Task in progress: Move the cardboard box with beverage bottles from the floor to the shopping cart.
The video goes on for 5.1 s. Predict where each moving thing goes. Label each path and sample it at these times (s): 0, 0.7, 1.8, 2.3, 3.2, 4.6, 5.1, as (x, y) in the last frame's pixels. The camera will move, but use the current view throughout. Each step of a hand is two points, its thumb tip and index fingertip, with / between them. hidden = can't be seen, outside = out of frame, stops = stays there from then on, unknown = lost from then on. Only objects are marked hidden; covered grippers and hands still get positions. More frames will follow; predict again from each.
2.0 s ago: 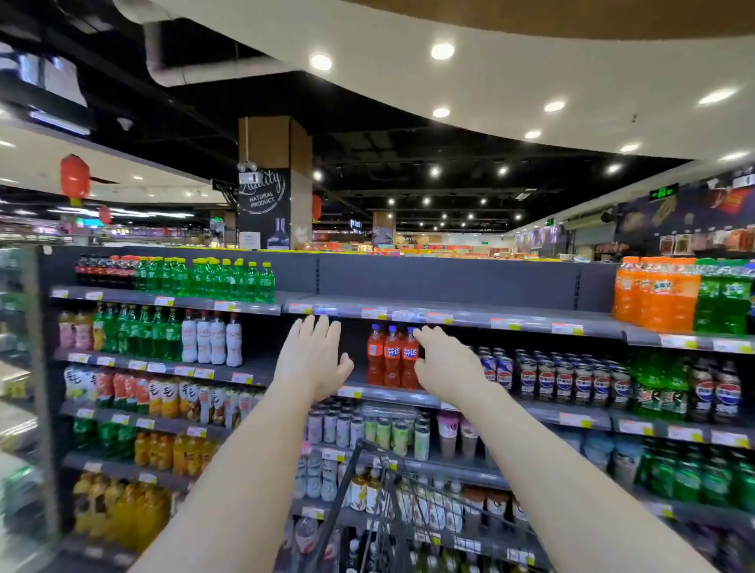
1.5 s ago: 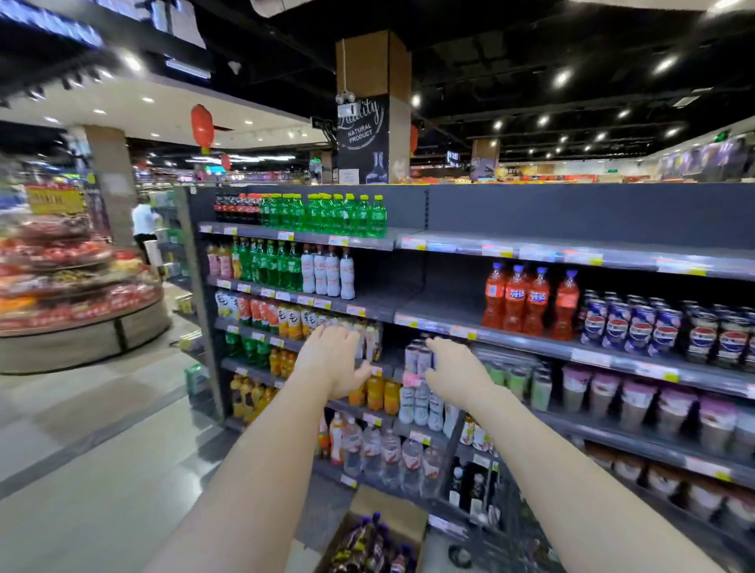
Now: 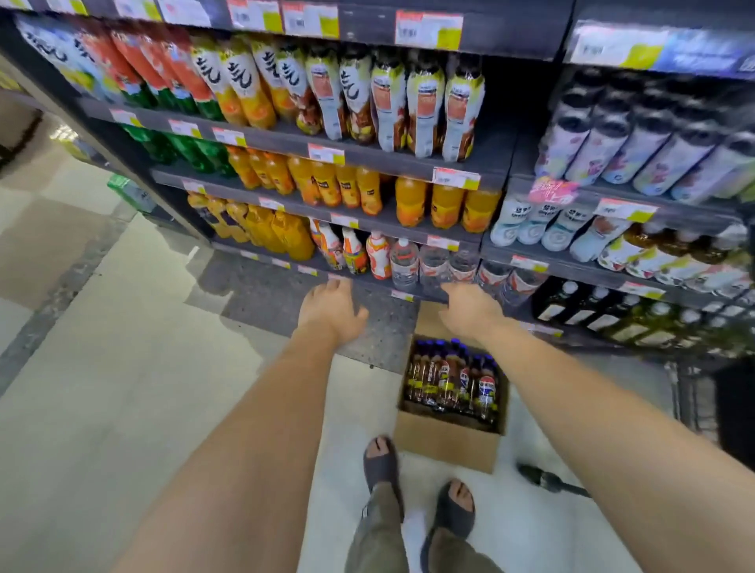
open cardboard box: (453, 388) (453, 388) (450, 379) (453, 388) outside outside outside
blue-capped Pepsi bottle: (486, 388) (486, 388) (484, 388) (499, 395) outside hidden outside
blue-capped Pepsi bottle: (449, 376) (449, 376) (446, 383) (442, 389) (435, 572) outside outside
blue-capped Pepsi bottle: hidden (460, 362) (460, 383) (464, 390) (477, 571) outside outside
blue-capped Pepsi bottle: hidden (436, 357) (429, 377) (421, 383) (388, 558) outside outside
left hand: (362, 305)/(345, 281) (410, 347)/(404, 335) (403, 368)/(401, 347) (388, 376)/(384, 347) (325, 522)/(317, 464) outside outside
right hand: (442, 308)/(444, 291) (492, 365)/(496, 362) (503, 392)/(511, 375) (522, 396)/(528, 376) outside/(597, 552) unknown

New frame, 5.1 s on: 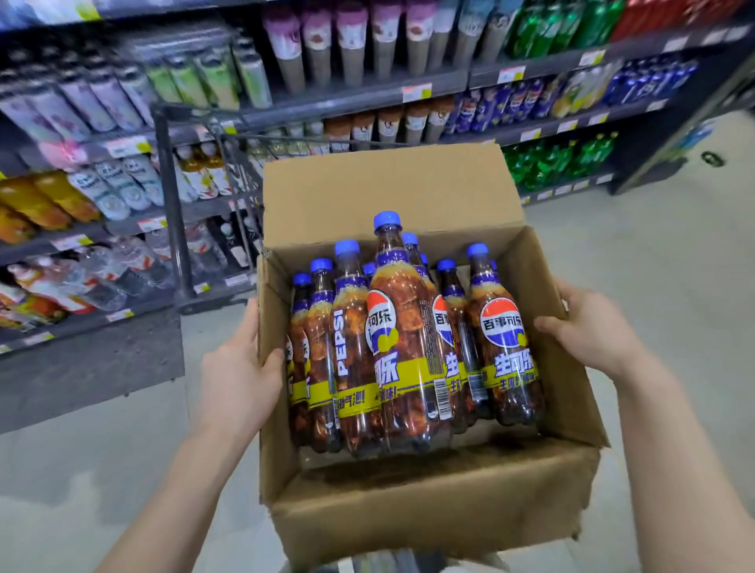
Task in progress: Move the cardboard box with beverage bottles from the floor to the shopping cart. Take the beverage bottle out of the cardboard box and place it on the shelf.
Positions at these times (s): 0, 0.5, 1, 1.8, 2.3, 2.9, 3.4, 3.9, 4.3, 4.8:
open cardboard box: (419, 352) (407, 231) (401, 160) (385, 207) (388, 238) (386, 245) (388, 238) stops
blue-capped Pepsi bottle: (501, 337) (470, 213) (444, 140) (417, 189) (416, 222) (415, 231) (411, 221) (411, 221) (411, 227) (413, 186)
blue-capped Pepsi bottle: (403, 340) (395, 213) (387, 146) (374, 197) (378, 231) (375, 241) (373, 224) (373, 224) (373, 223) (376, 185)
blue-capped Pepsi bottle: (442, 331) (424, 210) (407, 146) (389, 196) (392, 230) (391, 239) stops
blue-capped Pepsi bottle: (352, 350) (352, 233) (355, 172) (353, 215) (359, 245) stops
left hand: (278, 347)/(252, 293) (289, 231)/(261, 187) (308, 173)/(281, 142) (317, 217)/(297, 195) (329, 250)/(312, 233) (331, 262)/(314, 246) (338, 223)/(325, 221) (378, 208)/(355, 219) (381, 209)/(359, 220) (389, 181)/(364, 177)
right hand: (539, 324)/(526, 288) (496, 206)/(484, 178) (463, 136)/(451, 116) (434, 183)/(429, 168) (432, 214)/(426, 202) (430, 221)/(426, 206) (429, 202)/(432, 196) (401, 209)/(410, 204) (397, 229)/(410, 220) (400, 193)/(407, 181)

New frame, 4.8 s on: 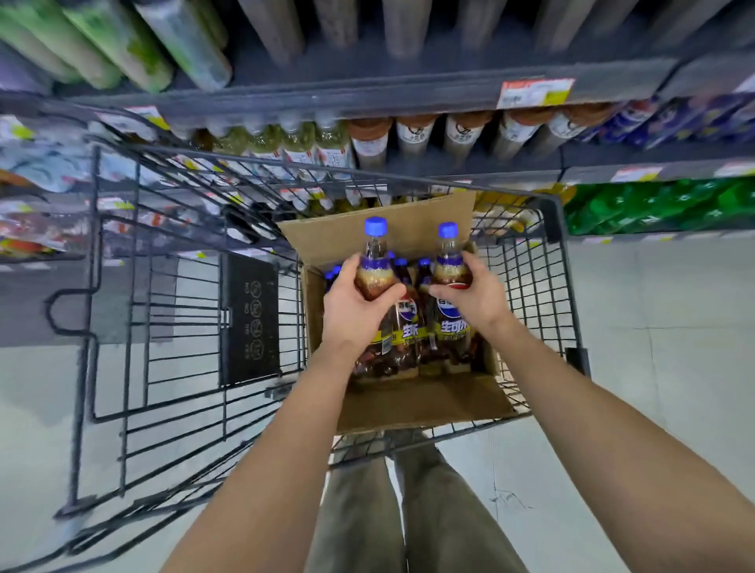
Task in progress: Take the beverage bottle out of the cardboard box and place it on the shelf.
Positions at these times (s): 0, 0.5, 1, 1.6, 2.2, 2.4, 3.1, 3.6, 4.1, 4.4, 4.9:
blue-capped Pepsi bottle: (452, 293) (558, 274) hidden hidden hidden hidden hidden hidden hidden hidden hidden
blue-capped Pepsi bottle: (376, 298) (338, 279) hidden hidden hidden hidden hidden hidden hidden hidden hidden
left hand: (405, 288)/(370, 257) (411, 259)/(339, 174) unknown
right hand: (429, 290)/(453, 258) (493, 256)/(560, 158) unknown

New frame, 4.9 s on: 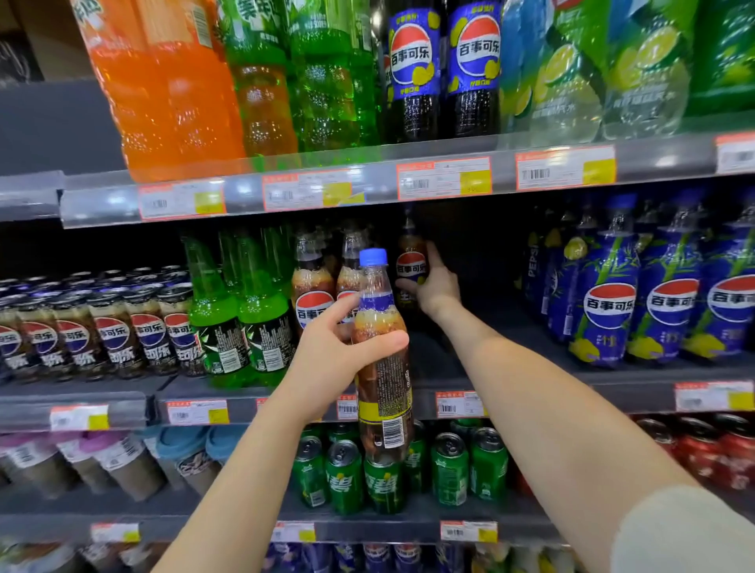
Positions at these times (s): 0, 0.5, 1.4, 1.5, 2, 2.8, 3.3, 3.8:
blue-capped Pepsi bottle: (381, 357) (403, 331) (417, 283) (415, 282) (410, 276) (401, 280) stops
left hand: (402, 340)/(373, 294) (428, 308)/(411, 278) (402, 310)/(379, 260) (398, 311)/(376, 263) (375, 325)/(355, 280) (358, 341)/(349, 294) (290, 521)/(278, 443) outside
right hand: (397, 282)/(429, 243) (439, 333)/(405, 296) (401, 308)/(436, 254) (399, 305)/(434, 254) (397, 301)/(430, 250) (425, 330)/(435, 308) (378, 494)/(377, 449) outside

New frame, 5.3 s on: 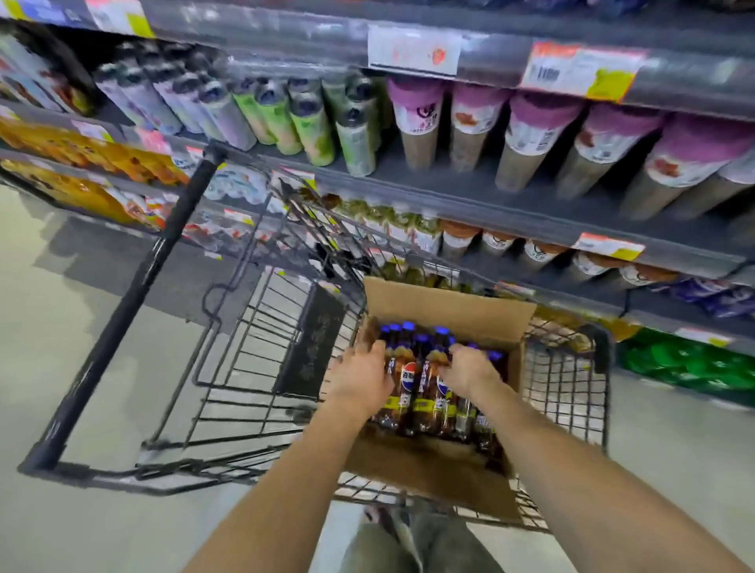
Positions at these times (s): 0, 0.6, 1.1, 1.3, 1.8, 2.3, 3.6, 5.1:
blue-capped Pepsi bottle: (433, 384) (434, 382) (440, 367) (450, 346) (605, 324) hidden hidden hidden
blue-capped Pepsi bottle: (400, 378) (401, 375) (400, 367) (402, 339) (490, 275) outside hidden hidden
left hand: (388, 375)/(378, 347) (419, 385)/(386, 348) (413, 380)/(397, 340) (419, 359)/(403, 311) (515, 327)/(499, 205) outside unknown
right hand: (438, 366)/(450, 357) (414, 375)/(449, 366) (419, 364)/(452, 348) (428, 350)/(466, 322) (549, 322)/(665, 269) unknown

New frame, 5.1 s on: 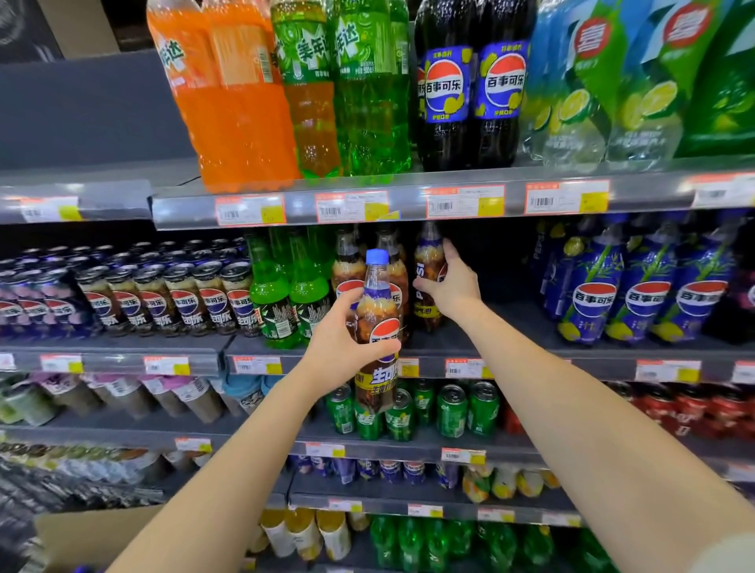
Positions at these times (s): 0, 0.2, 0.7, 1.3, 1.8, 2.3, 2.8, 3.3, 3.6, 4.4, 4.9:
blue-capped Pepsi bottle: (377, 333) (376, 334) (383, 339) (396, 338) (427, 312) (436, 288) (428, 288) (431, 285) (430, 285) (421, 292) (421, 292)
left hand: (397, 341)/(367, 290) (398, 343)/(367, 290) (404, 349)/(374, 294) (418, 345)/(385, 289) (448, 322)/(418, 277) (409, 315)/(390, 288) (399, 328)/(386, 303) (399, 331)/(386, 309) (399, 334)/(387, 310) (371, 368)/(360, 334) (250, 523)/(237, 475)
right hand: (413, 280)/(445, 239) (412, 281)/(444, 238) (418, 280)/(446, 237) (439, 278)/(465, 251) (418, 348)/(433, 291) (417, 307)/(455, 260) (411, 316)/(447, 270) (413, 312)/(449, 267) (413, 314)/(449, 268) (425, 363)/(433, 335) (336, 493)/(344, 440)

